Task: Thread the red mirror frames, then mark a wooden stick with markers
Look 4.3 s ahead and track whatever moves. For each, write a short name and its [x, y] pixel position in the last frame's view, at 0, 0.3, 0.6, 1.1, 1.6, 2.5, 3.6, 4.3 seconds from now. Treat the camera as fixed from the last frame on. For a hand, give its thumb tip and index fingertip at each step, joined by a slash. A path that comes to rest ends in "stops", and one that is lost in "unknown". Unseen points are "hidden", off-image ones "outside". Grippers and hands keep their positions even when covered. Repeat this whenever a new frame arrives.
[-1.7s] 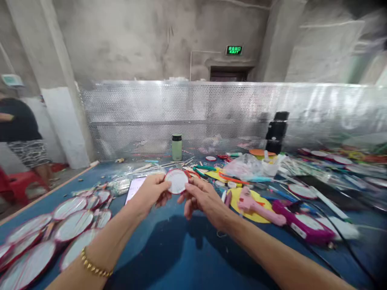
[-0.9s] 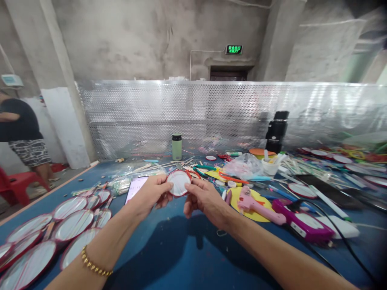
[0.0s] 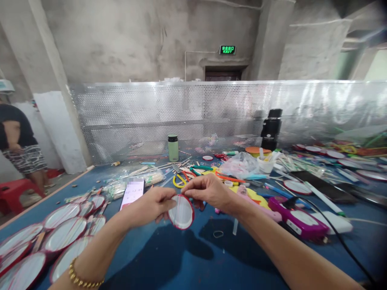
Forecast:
small round red-rimmed mirror frame: [181, 212] [181, 212] [180, 211] [179, 212] [181, 214] [181, 205] [182, 189] [180, 201]
left hand: [178, 204]/[170, 212] [178, 202]/[177, 212] [175, 198]/[182, 207] [177, 198]/[187, 204] [174, 199]/[184, 207] [171, 207]/[170, 213] [170, 186]/[176, 184] [179, 203]/[176, 209]
right hand: [183, 193]/[181, 196] [183, 202]/[181, 207] [183, 205]/[182, 213] [180, 205]/[181, 211] [183, 200]/[185, 206] [186, 189]/[184, 192] [183, 197]/[183, 195] [207, 176]/[208, 173]

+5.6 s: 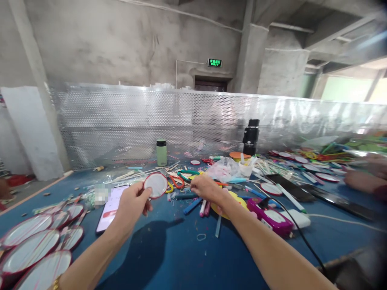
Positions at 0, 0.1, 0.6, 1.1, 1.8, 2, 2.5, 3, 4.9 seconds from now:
small round red-rimmed mirror frame: [155, 185] [155, 185] [156, 187] [159, 190] [160, 189] [162, 190] [162, 189] [164, 191] [168, 198]
white marker with pink cap: [203, 207] [203, 207] [203, 207] [203, 207] [203, 207] [203, 207] [203, 207] [194, 207] [199, 192]
dark pink marker: [207, 208] [207, 208] [207, 208] [207, 208] [207, 208] [207, 208] [207, 208] [198, 207] [205, 199]
left hand: [154, 189]/[152, 194] [154, 189]/[152, 195] [154, 189]/[153, 194] [157, 192]/[154, 199] [158, 191]/[155, 198] [158, 192]/[155, 200] [158, 192]/[155, 199] [159, 194]/[156, 202] [163, 198]/[159, 209]
right hand: [188, 188]/[187, 182] [194, 178]/[194, 173] [186, 181]/[185, 175] [190, 179]/[190, 173] [195, 194]/[195, 191] [199, 207]/[197, 202] [200, 198]/[197, 192] [198, 206]/[198, 202] [209, 166]/[210, 165]

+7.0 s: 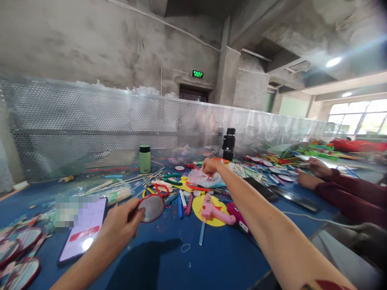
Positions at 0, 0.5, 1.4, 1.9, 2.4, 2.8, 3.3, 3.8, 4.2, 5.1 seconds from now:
small round red-rimmed mirror frame: [151, 208] [150, 213] [152, 227] [152, 237] [153, 244] [148, 247] [148, 247] [148, 247] [150, 246] [152, 220]
left hand: [144, 209]/[139, 222] [150, 213]/[146, 221] [150, 221]/[150, 226] [144, 233]/[158, 216] [154, 228]/[159, 226] [148, 218]/[153, 220] [143, 215]/[145, 221] [157, 231]/[155, 223] [153, 274]/[151, 239] [152, 233]/[155, 206]

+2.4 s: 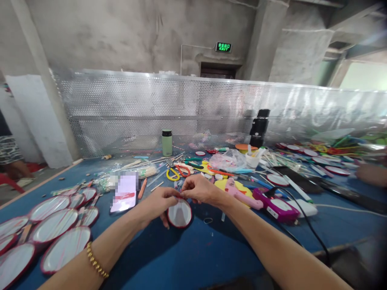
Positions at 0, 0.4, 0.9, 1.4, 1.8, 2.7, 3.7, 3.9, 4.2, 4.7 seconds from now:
small round red-rimmed mirror frame: [180, 213] [176, 215] [176, 215] [176, 215] [177, 215] [178, 194] [173, 187] [168, 180] stops
left hand: [180, 201]/[184, 201] [175, 192]/[179, 194] [170, 189]/[173, 194] [183, 203]/[181, 197] [180, 236]/[178, 210] [178, 205]/[180, 184] [175, 193]/[173, 176] [170, 186]/[164, 168] stops
right hand: [180, 196]/[183, 195] [178, 194]/[180, 194] [178, 190]/[182, 190] [186, 185]/[176, 183] [183, 195]/[175, 175] [179, 202]/[174, 183] [176, 188]/[179, 197] [174, 189]/[174, 196] [176, 188]/[176, 190] [173, 192]/[175, 200]

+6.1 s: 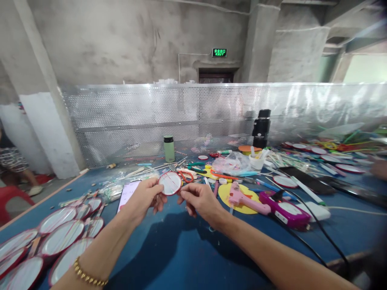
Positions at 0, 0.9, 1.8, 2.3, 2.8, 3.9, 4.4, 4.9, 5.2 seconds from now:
small round red-rimmed mirror frame: [170, 183] [170, 183] [175, 192] [168, 190] [170, 195] [170, 195] [170, 197] [175, 206] [175, 212]
left hand: [169, 187]/[166, 190] [168, 188]/[166, 190] [170, 192]/[169, 197] [160, 186]/[160, 193] [161, 188]/[162, 196] [160, 188]/[164, 197] [161, 190]/[165, 199] [171, 199]/[174, 203] [175, 205]/[178, 204]
right hand: [178, 192]/[180, 200] [176, 194]/[180, 200] [184, 183]/[184, 190] [192, 186]/[193, 187] [191, 198]/[190, 191] [185, 197]/[186, 201] [183, 191]/[184, 189] [189, 184]/[191, 187] [186, 192]/[186, 191]

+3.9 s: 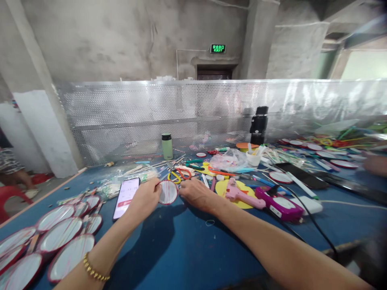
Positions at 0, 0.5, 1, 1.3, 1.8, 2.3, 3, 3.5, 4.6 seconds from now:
small round red-rimmed mirror frame: [167, 192] [168, 194] [173, 202] [173, 208] [170, 212] [170, 212] [170, 212] [170, 212] [176, 197]
left hand: [158, 185]/[162, 194] [159, 187]/[163, 195] [169, 196]/[171, 199] [172, 201]/[176, 201] [174, 194]/[177, 197] [175, 190]/[174, 195] [165, 189]/[166, 190] [175, 189]/[175, 196] [178, 210]/[176, 192]
right hand: [183, 194]/[184, 197] [180, 188]/[182, 186] [187, 181]/[188, 183] [183, 188]/[184, 187] [178, 193]/[178, 190] [173, 193]/[176, 194] [173, 192]/[175, 198] [177, 193]/[178, 196] [179, 205]/[178, 187]

